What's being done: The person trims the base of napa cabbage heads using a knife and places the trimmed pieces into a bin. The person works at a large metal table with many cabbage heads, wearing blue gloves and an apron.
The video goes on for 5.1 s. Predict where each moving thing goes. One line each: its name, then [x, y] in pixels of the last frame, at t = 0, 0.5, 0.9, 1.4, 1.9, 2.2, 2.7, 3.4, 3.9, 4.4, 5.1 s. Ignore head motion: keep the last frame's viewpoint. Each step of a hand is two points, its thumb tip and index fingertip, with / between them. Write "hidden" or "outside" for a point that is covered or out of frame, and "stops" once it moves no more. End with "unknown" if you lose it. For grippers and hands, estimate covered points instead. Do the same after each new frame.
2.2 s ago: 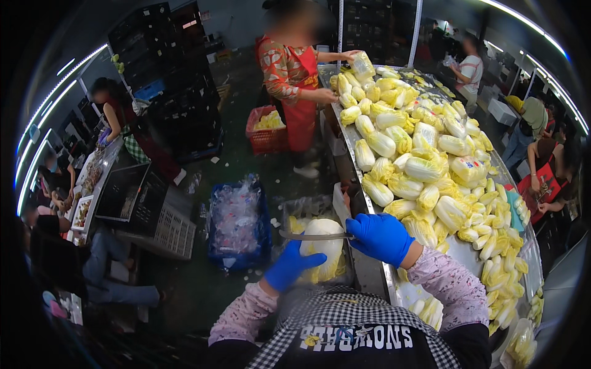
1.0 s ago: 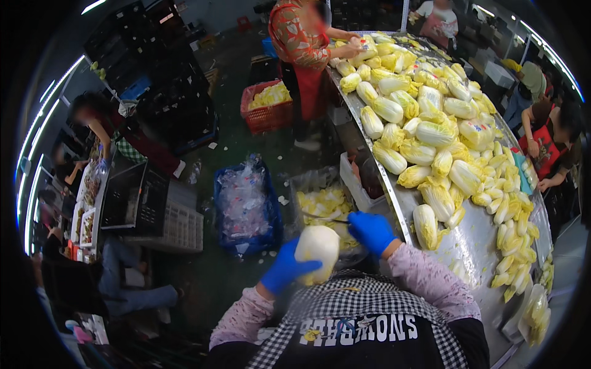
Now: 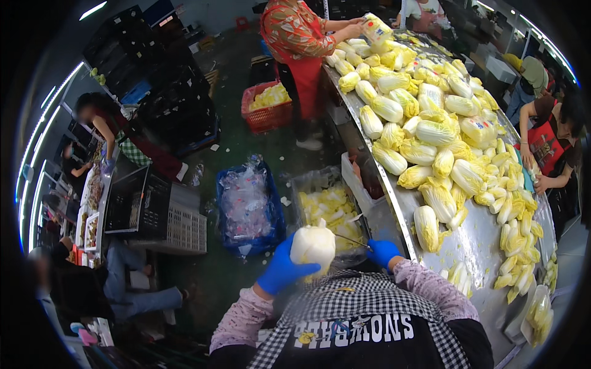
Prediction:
curved knife with wooden handle: [351, 241] [352, 193] [361, 186] [384, 169] [373, 151] [360, 143] [364, 147] [337, 147] [337, 152] [355, 146] [363, 167]
pale yellow napa cabbage: [313, 250] [333, 219] [349, 203] [357, 208] [356, 186] [343, 188] [297, 172] [321, 172] [324, 183] [327, 174] [308, 194]
left hand: [319, 266]/[311, 229] [329, 217]/[321, 203] [348, 207]/[332, 188] [349, 196]/[337, 179] [358, 194]/[343, 176] [332, 186]/[332, 174] [285, 171]/[300, 165] [322, 179]/[309, 157] [306, 171]/[314, 162] [318, 175]/[315, 156] [302, 187]/[320, 170]
right hand: [367, 251]/[369, 246] [339, 224]/[344, 196] [354, 217]/[363, 185] [376, 202]/[369, 185] [367, 185]/[366, 170] [354, 176]/[353, 165] [354, 181]/[360, 175] [326, 182]/[334, 163] [330, 187]/[338, 167] [343, 180]/[346, 165] [358, 187]/[363, 184]

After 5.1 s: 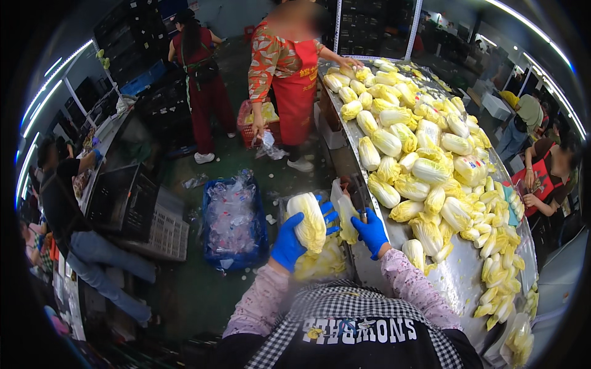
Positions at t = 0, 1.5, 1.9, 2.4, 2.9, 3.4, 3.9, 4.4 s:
curved knife with wooden handle: [360, 198] [444, 283] [450, 268] [417, 242] [442, 270] [432, 248] [426, 236] [461, 255]
pale yellow napa cabbage: [307, 221] [408, 261] [429, 280] [399, 270] [400, 266] [417, 267] [404, 254] [424, 268]
left hand: [302, 214]/[320, 199] [403, 245]/[414, 245] [435, 276]/[435, 267] [404, 262]/[403, 250] [399, 250]/[409, 251] [418, 269]/[417, 249] [406, 252]/[403, 235] [425, 254]/[429, 247]
right hand: [353, 218]/[357, 215] [434, 302]/[443, 296] [430, 291]/[434, 283] [403, 276]/[407, 258] [433, 298]/[440, 285] [414, 278]/[419, 262] [409, 265]/[424, 248] [438, 270]/[440, 266]

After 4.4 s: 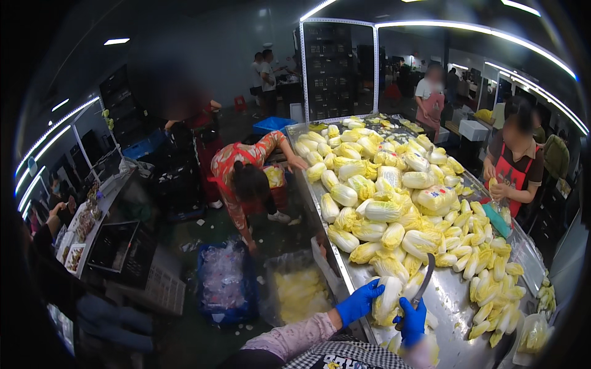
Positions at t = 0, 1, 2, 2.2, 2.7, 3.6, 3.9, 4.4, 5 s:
curved knife with wooden handle: [425, 280] [422, 299] [432, 301] [430, 308] [432, 272] [440, 323] [439, 338] [456, 301] [456, 316]
pale yellow napa cabbage: [387, 300] [407, 314] [403, 310] [398, 297] [399, 294] [426, 315] [429, 332] [425, 311] [469, 245]
left hand: [383, 286]/[390, 280] [412, 313]/[408, 301] [412, 306]/[406, 292] [398, 287]/[403, 281] [399, 281]/[404, 272] [422, 308]/[425, 303] [417, 300]/[417, 301] [434, 316]/[440, 295] [463, 240]/[457, 228]
right hand: [400, 300]/[406, 295] [400, 324]/[408, 310] [408, 326]/[419, 313] [417, 330]/[432, 320] [406, 295]/[409, 293] [443, 316]/[435, 316] [442, 326]/[437, 321] [433, 319]/[440, 305] [437, 329]/[436, 331]

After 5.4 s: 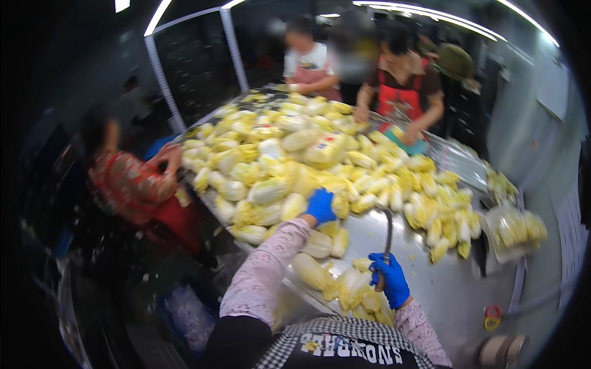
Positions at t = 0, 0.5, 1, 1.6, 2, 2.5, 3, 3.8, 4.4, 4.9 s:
curved knife with wooden handle: [388, 236] [323, 212] [228, 255] [215, 310] [220, 317] [262, 300] [224, 288] [220, 259] [220, 252] [215, 251]
pale yellow napa cabbage: [331, 203] [299, 242] [229, 293] [217, 308] [223, 320] [217, 335] [217, 329] [216, 303] [223, 286] [213, 290]
left hand: [336, 216]/[333, 189] [289, 262]/[284, 234] [231, 294]/[229, 276] [233, 319]/[208, 296] [236, 327]/[215, 308] [233, 344]/[210, 321] [214, 333]/[214, 312] [202, 304]/[205, 293] [208, 282]/[218, 274] [199, 288]/[208, 278]
right hand: [379, 260]/[373, 257] [320, 234]/[312, 240] [241, 279]/[235, 261] [241, 300]/[223, 289] [244, 307]/[234, 299] [265, 305]/[266, 300] [229, 314]/[223, 297] [229, 283]/[235, 272] [225, 277]/[229, 271] [222, 276]/[225, 259]

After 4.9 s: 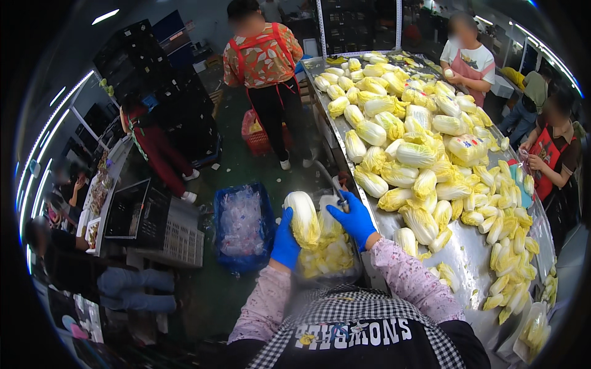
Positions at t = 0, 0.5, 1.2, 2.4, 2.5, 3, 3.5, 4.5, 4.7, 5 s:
curved knife with wooden handle: [331, 183] [310, 201] [294, 204] [383, 212] [393, 213] [422, 230] [393, 226] [335, 228] [326, 208] [314, 208]
pale yellow napa cabbage: [302, 219] [301, 205] [293, 229] [365, 245] [373, 244] [407, 240] [380, 240] [332, 236] [324, 235] [315, 240]
left hand: [290, 210]/[303, 204] [310, 211]/[299, 195] [287, 219]/[295, 214] [357, 235]/[367, 228] [368, 232]/[376, 225] [406, 243]/[405, 229] [387, 237]/[382, 227] [342, 244]/[332, 216] [333, 241]/[326, 216] [318, 241]/[322, 223]
right hand: [326, 211]/[335, 195] [313, 222]/[320, 194] [303, 222]/[309, 211] [370, 248]/[374, 231] [379, 247]/[384, 233] [407, 259]/[427, 235] [394, 248]/[401, 227] [341, 242]/[338, 211] [337, 235]/[335, 212] [330, 233]/[325, 215]

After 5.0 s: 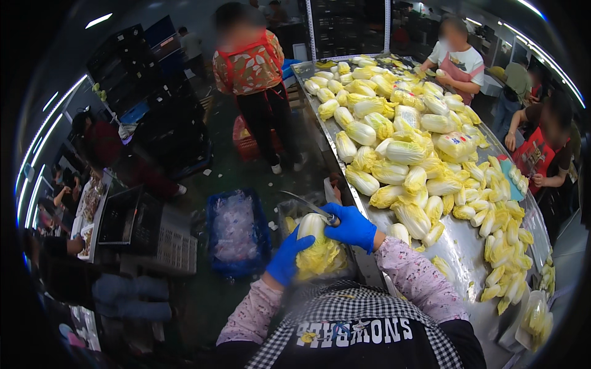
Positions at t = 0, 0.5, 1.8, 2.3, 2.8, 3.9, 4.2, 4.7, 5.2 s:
curved knife with wooden handle: [309, 205] [310, 209] [336, 196] [429, 226] [459, 258] [447, 237] [440, 241] [440, 257] [358, 249]
pale yellow napa cabbage: [311, 237] [300, 235] [319, 220] [376, 250] [411, 250] [430, 260] [419, 265] [408, 262] [353, 258]
left hand: [314, 237]/[317, 220] [305, 232]/[301, 215] [328, 224]/[323, 206] [379, 244]/[391, 237] [409, 230]/[424, 236] [431, 273]/[439, 247] [422, 277]/[432, 265] [414, 265]/[421, 266] [364, 264]/[367, 250]
right hand: [326, 229]/[320, 212] [325, 220]/[316, 203] [338, 225]/[338, 207] [424, 251]/[428, 239] [441, 270]/[454, 252] [430, 262]/[439, 253] [426, 271]/[433, 262] [436, 279]/[448, 265] [376, 262]/[381, 253]

